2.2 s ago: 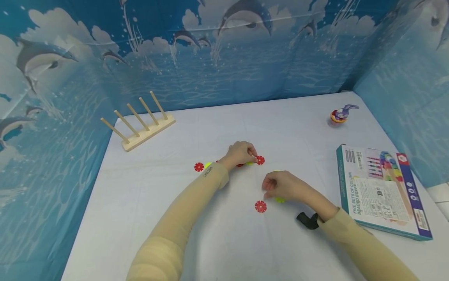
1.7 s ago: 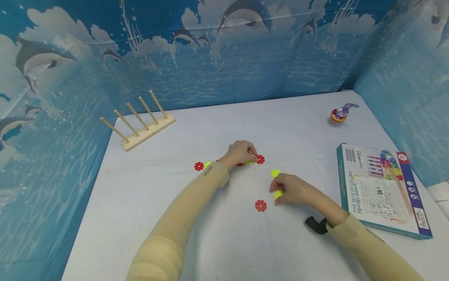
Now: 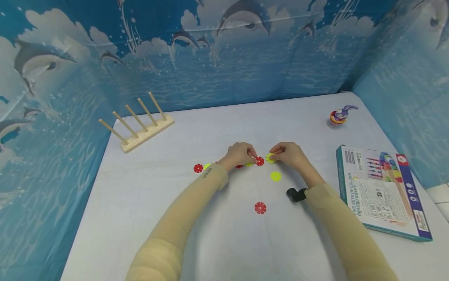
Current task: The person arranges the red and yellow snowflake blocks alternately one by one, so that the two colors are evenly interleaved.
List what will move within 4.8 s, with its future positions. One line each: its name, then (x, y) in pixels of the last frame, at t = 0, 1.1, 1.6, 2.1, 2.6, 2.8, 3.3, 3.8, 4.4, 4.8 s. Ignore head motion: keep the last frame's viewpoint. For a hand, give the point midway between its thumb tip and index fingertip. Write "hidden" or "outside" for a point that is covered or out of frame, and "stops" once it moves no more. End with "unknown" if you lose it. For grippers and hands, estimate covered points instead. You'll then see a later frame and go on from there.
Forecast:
red snowflake block: (260, 208) (260, 208) (260, 208) (260, 208) (260, 208) (260, 208) (260, 208) (260, 207) (261, 209) (275, 173)
right hand: (277, 155) (277, 158) (277, 159) (278, 158) (279, 160) (275, 172) (265, 203) (265, 210) (267, 209) (281, 174)

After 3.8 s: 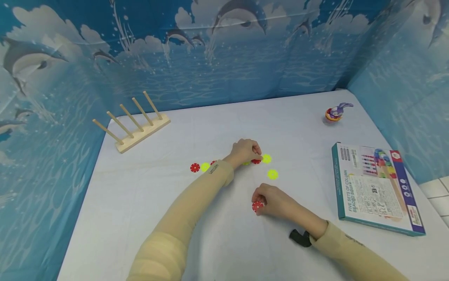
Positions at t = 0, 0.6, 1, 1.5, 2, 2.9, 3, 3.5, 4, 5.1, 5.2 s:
red snowflake block: (257, 206) (258, 208) (271, 172) (276, 156) stops
left hand: (267, 157) (267, 157) (268, 156) (268, 156) (267, 156) (269, 156) (269, 156) (271, 155) (277, 154) stops
right hand: (262, 208) (264, 207) (278, 173) (283, 153) (283, 154) (283, 155) (284, 155) (283, 155) (284, 154) (285, 161) (283, 164)

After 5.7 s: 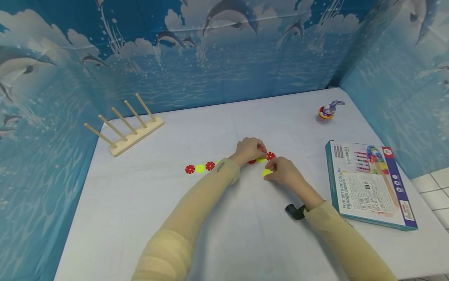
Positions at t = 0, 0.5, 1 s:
yellow snowflake block: (267, 173) (269, 173) (282, 154)
right hand: (272, 174) (276, 172) (290, 150)

